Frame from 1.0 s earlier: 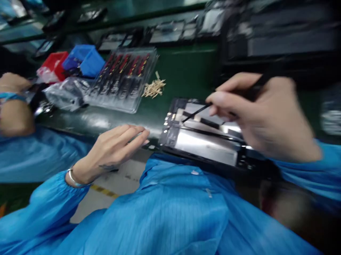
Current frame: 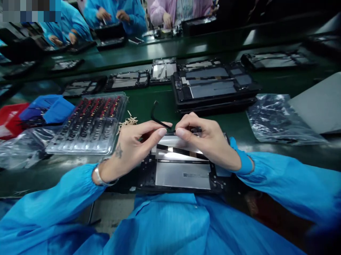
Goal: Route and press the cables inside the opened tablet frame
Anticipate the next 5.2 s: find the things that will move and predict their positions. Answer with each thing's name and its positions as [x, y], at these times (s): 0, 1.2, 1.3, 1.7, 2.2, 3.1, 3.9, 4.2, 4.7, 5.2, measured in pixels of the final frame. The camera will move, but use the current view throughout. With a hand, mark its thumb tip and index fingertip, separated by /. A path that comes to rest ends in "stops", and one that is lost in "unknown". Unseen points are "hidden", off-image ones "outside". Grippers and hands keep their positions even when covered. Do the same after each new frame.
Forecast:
black tweezers: [195, 130] [222, 137] [222, 137] [222, 137] [221, 139] [258, 171] [197, 185] [269, 177] [299, 144] [260, 143]
opened black tablet: [181, 165] [181, 165] [181, 165] [181, 165] [181, 165] [181, 165] [182, 157] [188, 159] [231, 106] [203, 131]
thin black flex cable: [159, 120] [194, 139] [194, 140] [194, 140] [194, 139] [201, 138] [201, 138] hidden hidden hidden
left hand: [166, 132]/[168, 132] [174, 144]/[179, 139] [174, 144]/[180, 140] [173, 144]/[179, 142] [173, 144]/[182, 140] [186, 137]/[204, 137] [194, 129]/[193, 125] [190, 116]/[194, 108] [174, 116]/[161, 130] [165, 112]/[157, 137]
right hand: [175, 130]/[179, 138] [208, 138]/[210, 143] [208, 138]/[210, 143] [208, 138]/[210, 143] [208, 138]/[211, 143] [238, 158]/[201, 152] [187, 196]/[173, 184] [228, 179]/[216, 175] [266, 122]/[269, 113] [231, 130]/[228, 112]

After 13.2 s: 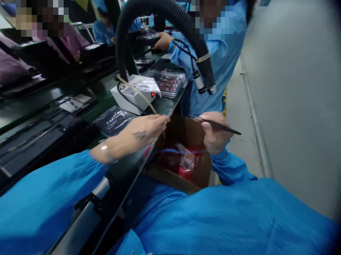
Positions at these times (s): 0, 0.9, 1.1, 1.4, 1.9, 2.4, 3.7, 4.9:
black tweezers: [216, 125] [98, 168] [67, 180] [15, 199] [31, 197] [30, 198] [37, 196] [31, 196]
left hand: [175, 125]/[180, 117] [26, 207]/[39, 189] [30, 228]/[42, 217] [30, 235]/[48, 220] [29, 237]/[47, 222] [32, 238]/[49, 222] stops

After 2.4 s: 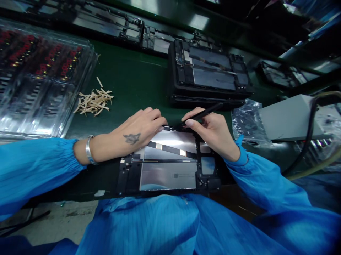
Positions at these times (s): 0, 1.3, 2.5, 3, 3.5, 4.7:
left hand: [160, 129]/[164, 127] [162, 128]/[164, 125] [163, 130]/[164, 126] outside/[1, 39] [6, 56]/[3, 53] [171, 133]/[172, 126]

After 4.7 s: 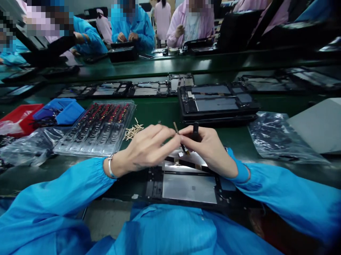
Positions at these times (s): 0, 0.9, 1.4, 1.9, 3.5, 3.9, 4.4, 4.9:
black tweezers: [196, 132] [193, 134] [198, 128] [205, 125] hidden [217, 137] [201, 144] [218, 152]
thin black flex cable: [181, 144] [182, 148] [178, 134] [179, 137] hidden [186, 142] [174, 131] [195, 152]
tan adhesive backing strip: [175, 127] [137, 127] hidden hidden hidden hidden hidden hidden
left hand: [179, 146]/[179, 142] [130, 132]/[139, 129] [183, 139]/[174, 148] [181, 133]/[179, 129] [125, 202]/[124, 194] [183, 145]/[170, 153] [180, 133]/[181, 136] [171, 148]/[176, 143]
right hand: [176, 138]/[177, 140] [175, 139]/[176, 142] [179, 134]/[175, 129] [183, 130]/[184, 133] unknown

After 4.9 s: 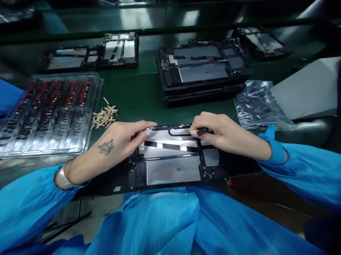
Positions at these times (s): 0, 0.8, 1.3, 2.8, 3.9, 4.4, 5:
black tweezers: [203, 131] [200, 127] [200, 127] [200, 128] [204, 195] [296, 185] [286, 152]
opened black tablet: [176, 157] [176, 157] [176, 157] [176, 157] [172, 156] [185, 154] [230, 112]
left hand: [150, 134]/[157, 126] [161, 141]/[169, 133] [161, 140]/[169, 137] [162, 139]/[175, 132] [179, 121]/[177, 122] [182, 112]/[180, 102] [176, 109]/[157, 125]
right hand: [197, 132]/[197, 138] [195, 129]/[195, 133] [195, 129]/[195, 133] [195, 129]/[197, 132] [203, 213]/[180, 170] [230, 177]/[222, 178] [252, 135]/[251, 118]

